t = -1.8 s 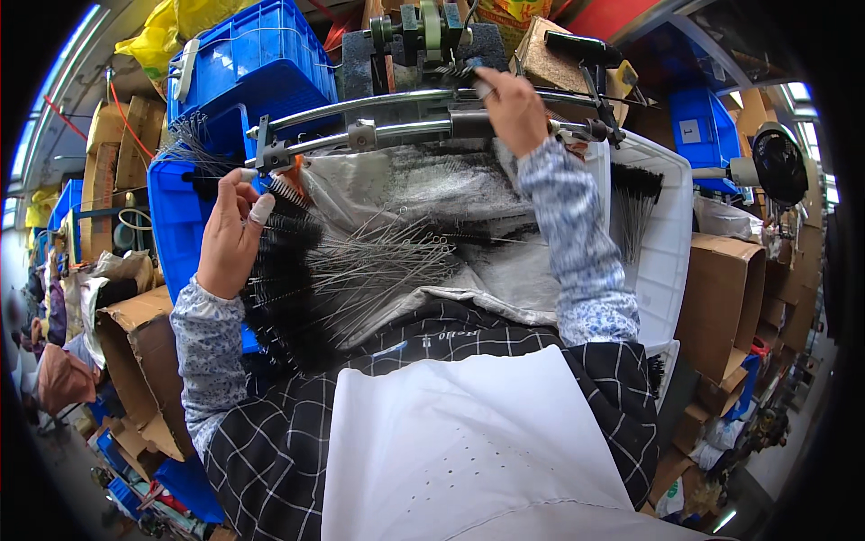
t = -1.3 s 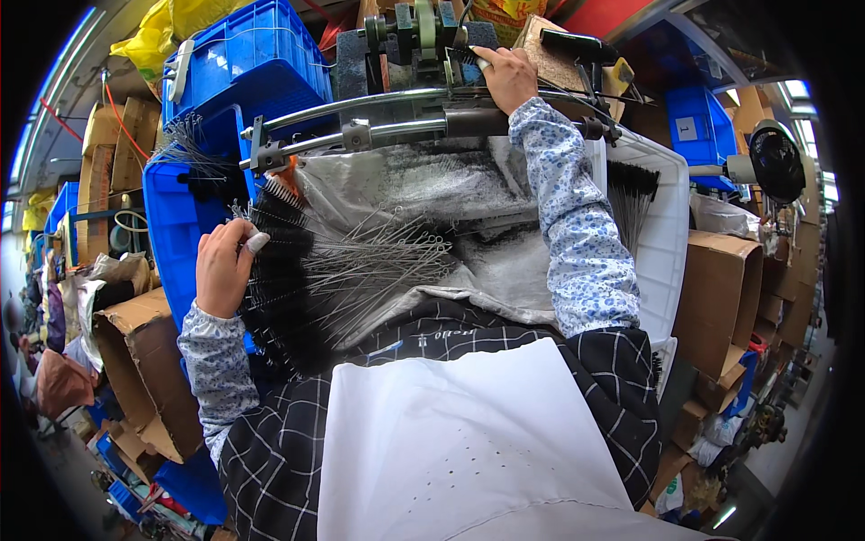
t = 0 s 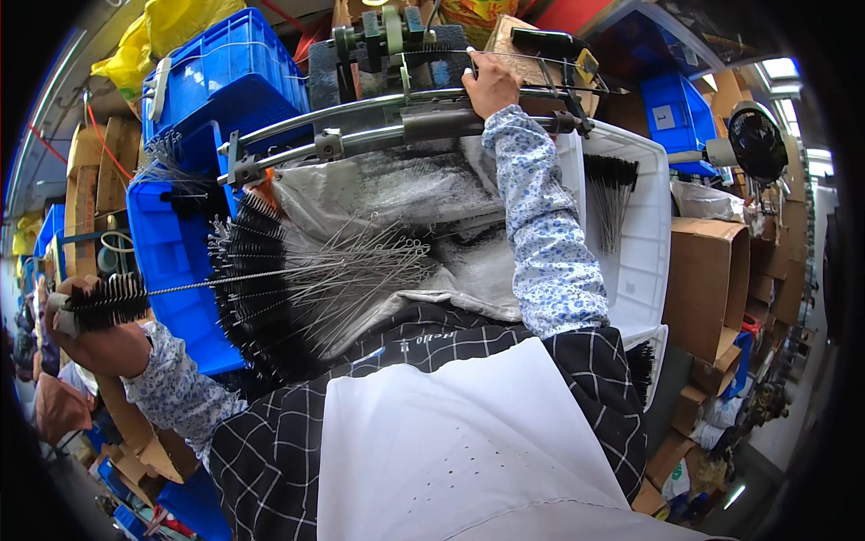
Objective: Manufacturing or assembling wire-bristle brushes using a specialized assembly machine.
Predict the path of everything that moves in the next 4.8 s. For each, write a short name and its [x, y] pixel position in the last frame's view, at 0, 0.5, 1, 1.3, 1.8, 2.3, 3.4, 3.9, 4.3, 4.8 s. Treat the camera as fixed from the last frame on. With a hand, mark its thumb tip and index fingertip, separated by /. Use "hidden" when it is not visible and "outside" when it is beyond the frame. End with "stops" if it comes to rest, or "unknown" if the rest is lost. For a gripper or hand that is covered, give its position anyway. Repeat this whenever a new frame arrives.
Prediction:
black bristle brush with wire stem: [466, 51] [480, 51] [467, 50] [452, 51] [479, 55] [535, 80] [461, 243] [441, 264] [438, 278] [481, 77]
black bristle brush with wire stem: [165, 291] [174, 286] [179, 285] [175, 291] [276, 275] hidden hidden hidden hidden hidden
sliding metal carriage with cylindrical sleeve: [446, 124] [457, 124] [443, 124] [428, 127] [453, 122] [462, 122] stops
left hand: [58, 332]/[63, 294] [64, 311]/[69, 282] [75, 302]/[70, 282] [73, 311]/[67, 290] [186, 276]/[189, 278] [241, 318]/[222, 294] [405, 272]/[397, 271] [390, 284]/[381, 285] [383, 290]/[374, 296] [212, 316]/[199, 304]
right hand: [467, 72]/[473, 52] [478, 72]/[486, 49] [466, 71]/[469, 51] [452, 72]/[456, 52] [480, 66]/[485, 49] [558, 87]/[551, 79] [461, 253]/[460, 243] [473, 259]/[471, 254] [478, 270]/[473, 268] [477, 82]/[471, 67]

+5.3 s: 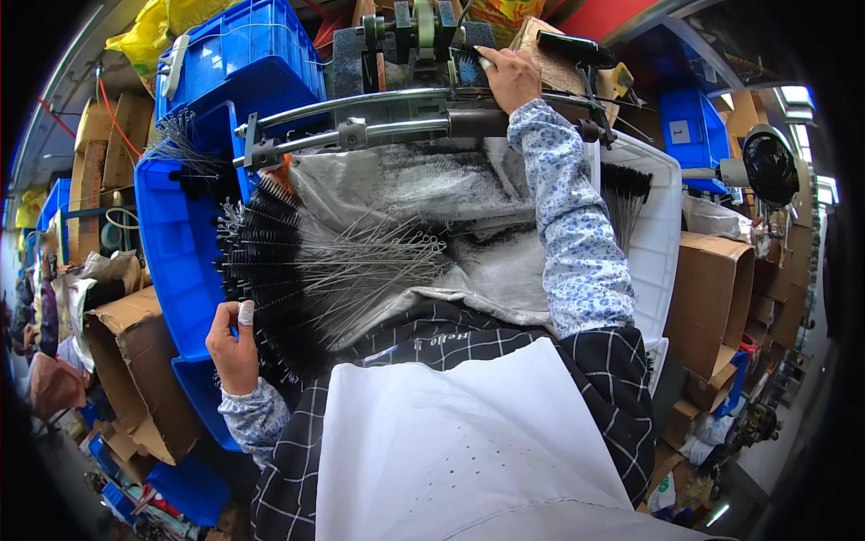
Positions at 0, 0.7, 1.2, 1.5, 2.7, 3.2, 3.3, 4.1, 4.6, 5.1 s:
black bristle brush with wire stem: [497, 64] [497, 46] [499, 51] [487, 50] [503, 52] [536, 92] [501, 179] hidden hidden hidden
black bristle brush with wire stem: hidden [283, 295] [223, 331] [222, 337] [224, 312] [344, 235] [379, 221] [500, 66] [503, 53] [490, 52]
black bristle brush with wire stem: hidden hidden hidden hidden hidden hidden hidden hidden [272, 260] [158, 313]
sliding metal carriage with cylindrical sleeve: [488, 123] [488, 123] [474, 123] [459, 123] [481, 122] [490, 124] [490, 124] [490, 124] [490, 124] [463, 124]
left hand: [247, 306]/[242, 313] [184, 330]/[188, 314] [109, 366]/[128, 355] [116, 365]/[131, 359] [114, 330]/[113, 309] [214, 202]/[232, 200] [249, 193]/[264, 190] [230, 269]/[226, 271] [185, 257]/[191, 253] [76, 351]/[72, 330]
right hand: [489, 63]/[480, 49] [493, 57]/[472, 39] [499, 73]/[505, 52] [486, 72]/[490, 51] [506, 69]/[507, 53] [566, 109]/[557, 99] [544, 153]/[529, 139] [488, 65]/[484, 52] [497, 67]/[499, 41] [491, 72]/[496, 52]

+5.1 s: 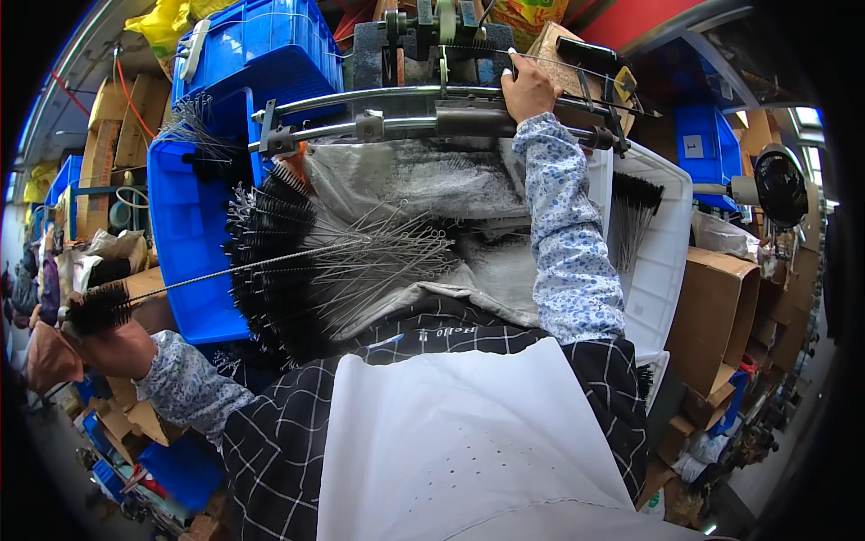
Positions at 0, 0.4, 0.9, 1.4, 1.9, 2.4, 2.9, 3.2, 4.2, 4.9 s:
black bristle brush with wire stem: [508, 53] [479, 48] [507, 51] [549, 71] hidden hidden hidden hidden hidden hidden
black bristle brush with wire stem: [162, 291] [188, 287] [251, 236] [344, 200] [470, 143] [514, 66] [518, 53] [519, 52] [504, 49] [495, 171]
black bristle brush with wire stem: hidden hidden hidden hidden hidden [317, 224] [287, 219] [211, 237] [240, 230] [410, 190]
sliding metal carriage with cylindrical sleeve: [478, 122] [444, 122] [478, 118] [504, 125] [504, 125] [504, 125] [504, 125] [493, 121] [479, 119] [507, 122]
left hand: [76, 323]/[74, 302] [91, 317]/[94, 285] [131, 247]/[130, 225] [229, 174]/[243, 163] [273, 199]/[271, 184] [264, 216]/[259, 209] [192, 205]/[193, 191] [92, 269]/[91, 237] [124, 240]/[119, 214] [313, 160]/[319, 154]
right hand: [509, 73]/[515, 54] [478, 69]/[482, 51] [507, 71]/[511, 55] [573, 89]/[568, 81] [454, 130]/[443, 113] [511, 68]/[502, 52] [515, 62]/[501, 45] [520, 74]/[527, 54] [507, 72]/[512, 54] [520, 169]/[503, 156]

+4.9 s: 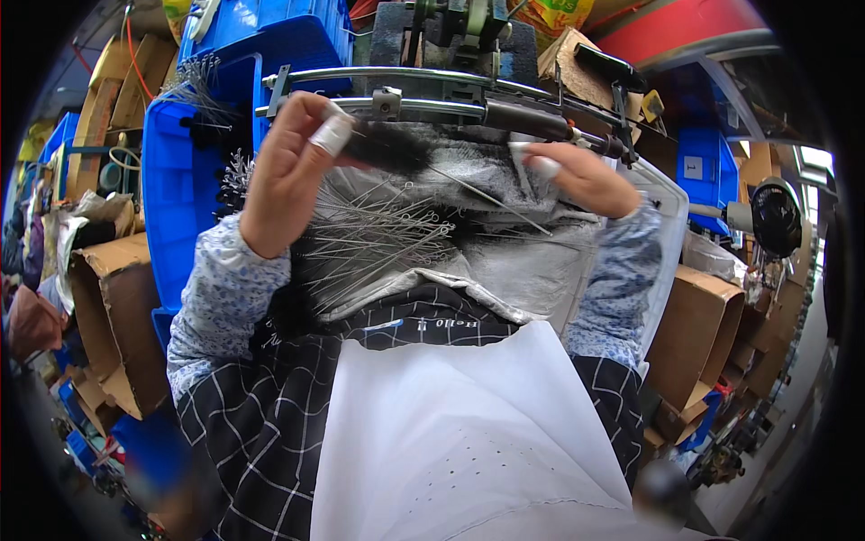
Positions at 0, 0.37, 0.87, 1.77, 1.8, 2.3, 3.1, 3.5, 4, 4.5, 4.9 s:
black bristle brush with wire stem: [435, 170] [545, 79] [544, 67] [540, 53] [537, 52] [495, 42] [579, 71] hidden hidden hidden hidden
black bristle brush with wire stem: hidden hidden [316, 251] [235, 230] [230, 232] [243, 222] [348, 161] [439, 188] [540, 64] [543, 55] [538, 54]
black bristle brush with wire stem: hidden hidden hidden hidden hidden hidden hidden hidden [314, 205] [310, 190] [275, 189]
sliding metal carriage with cylindrical sleeve: [524, 118] [524, 118] [524, 118] [503, 113] [501, 113] [450, 107] [525, 120] [525, 120] [525, 120] [525, 120] [506, 114]
left hand: [339, 126]/[344, 121] [258, 209]/[248, 197] [256, 254]/[248, 257] [101, 250]/[103, 222] [95, 255]/[98, 227] [102, 241]/[106, 214] [219, 119]/[234, 109] [346, 155]/[349, 151] [254, 196]/[249, 193] [240, 177]/[242, 174] [173, 180]/[179, 167]
right hand: [536, 166]/[519, 152] [530, 77]/[532, 64] [533, 68]/[531, 55] [536, 74]/[545, 56] [534, 73]/[543, 55] [492, 63]/[499, 45] [594, 86]/[593, 79] [434, 175]/[416, 172] [531, 65]/[529, 52] [541, 65]/[542, 43] [538, 74]/[547, 57]

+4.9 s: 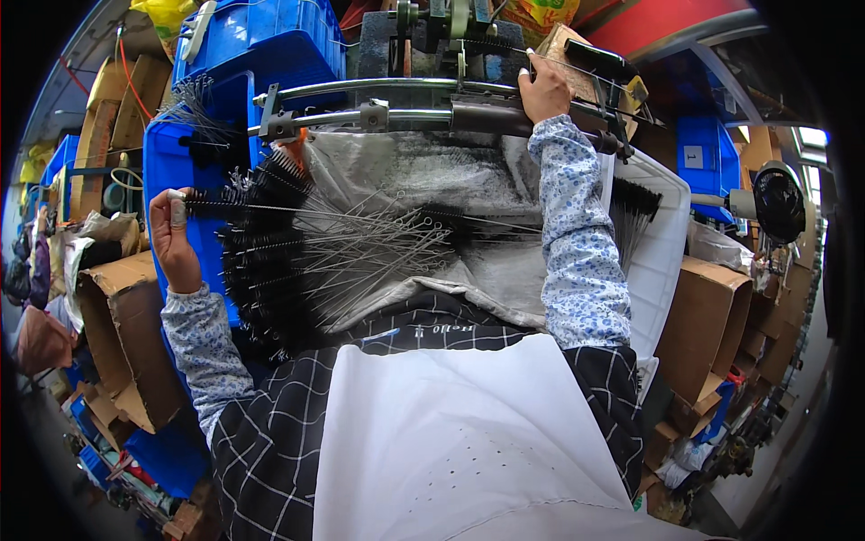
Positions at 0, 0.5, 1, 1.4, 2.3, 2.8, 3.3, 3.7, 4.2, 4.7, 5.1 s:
black bristle brush with wire stem: [523, 51] [482, 44] [527, 52] [569, 70] hidden hidden hidden hidden hidden hidden hidden
black bristle brush with wire stem: [268, 207] [213, 237] [247, 198] [336, 170] [528, 66] [531, 51] [517, 51] [478, 43] [527, 51] [523, 160] hidden
black bristle brush with wire stem: hidden hidden hidden hidden [312, 201] [297, 196] [139, 210] [159, 227] [172, 198] [348, 134] [523, 82]
sliding metal carriage with cylindrical sleeve: [492, 116] [442, 113] [501, 115] [510, 119] [510, 119] [510, 119] [484, 117] [433, 114] [500, 115] [510, 120] [510, 120]
left hand: [168, 204]/[173, 192] [101, 260]/[93, 234] [125, 209]/[126, 183] [219, 137]/[230, 121] [261, 174]/[257, 172] [236, 161]/[234, 167] [54, 226]/[48, 223] [54, 250]/[59, 223] [68, 213]/[73, 190] [246, 100]/[260, 83] [261, 152]/[257, 146]
right hand: [524, 72]/[532, 54] [481, 64]/[486, 46] [532, 66]/[534, 55] [590, 82]/[587, 75] [517, 67]/[515, 53] [522, 61]/[516, 41] [517, 71]/[525, 51] [476, 66]/[482, 46] [541, 63]/[545, 55] [565, 142]/[556, 127] [507, 83]/[502, 70]

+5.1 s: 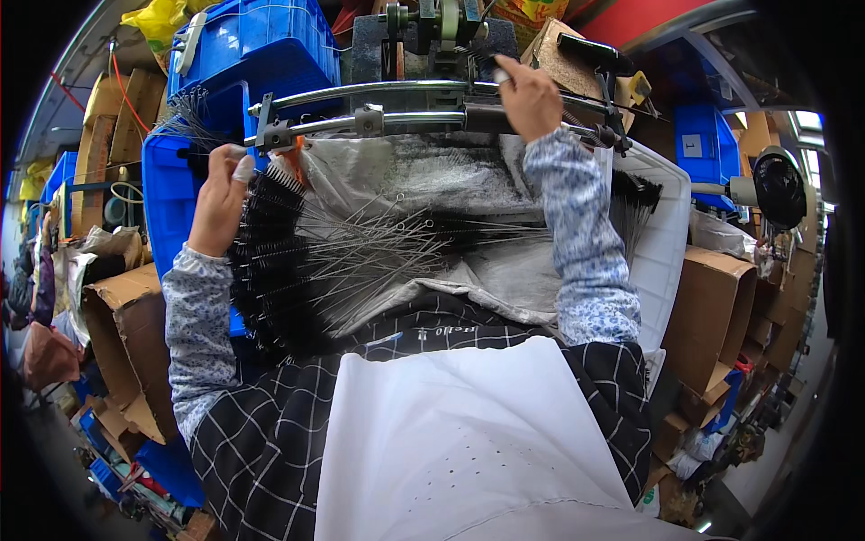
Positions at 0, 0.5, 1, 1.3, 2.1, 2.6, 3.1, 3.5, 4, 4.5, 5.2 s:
black bristle brush with wire stem: [514, 78] [517, 59] [519, 48] [522, 49] [465, 41] [527, 47] [517, 164] hidden hidden hidden hidden
black bristle brush with wire stem: hidden [301, 217] [265, 198] [261, 198] [217, 192] [215, 191] [406, 146] [524, 65] [515, 58] [518, 48] [486, 44]
black bristle brush with wire stem: hidden hidden hidden hidden hidden hidden hidden hidden [295, 214] [183, 207] [176, 232]
sliding metal carriage with cylindrical sleeve: [506, 118] [506, 118] [506, 118] [498, 117] [425, 117] [503, 113] [502, 117] [502, 117] [502, 117] [502, 117] [453, 114]
left hand: [256, 164]/[252, 158] [247, 196]/[243, 199] [182, 171]/[188, 165] [176, 166]/[185, 157] [102, 169]/[112, 150] [103, 189]/[95, 172] [304, 105]/[314, 107] [233, 182]/[228, 172] [233, 200]/[231, 207] [100, 218]/[92, 206] [99, 238]/[87, 220]
right hand: [497, 80]/[492, 68] [507, 62]/[505, 48] [516, 56]/[498, 37] [524, 71]/[535, 49] [464, 63]/[469, 44] [536, 56]/[538, 46] [543, 141]/[526, 125] [516, 65]/[513, 53] [504, 59]/[498, 46] [513, 61]/[521, 36] [487, 64]/[493, 46]

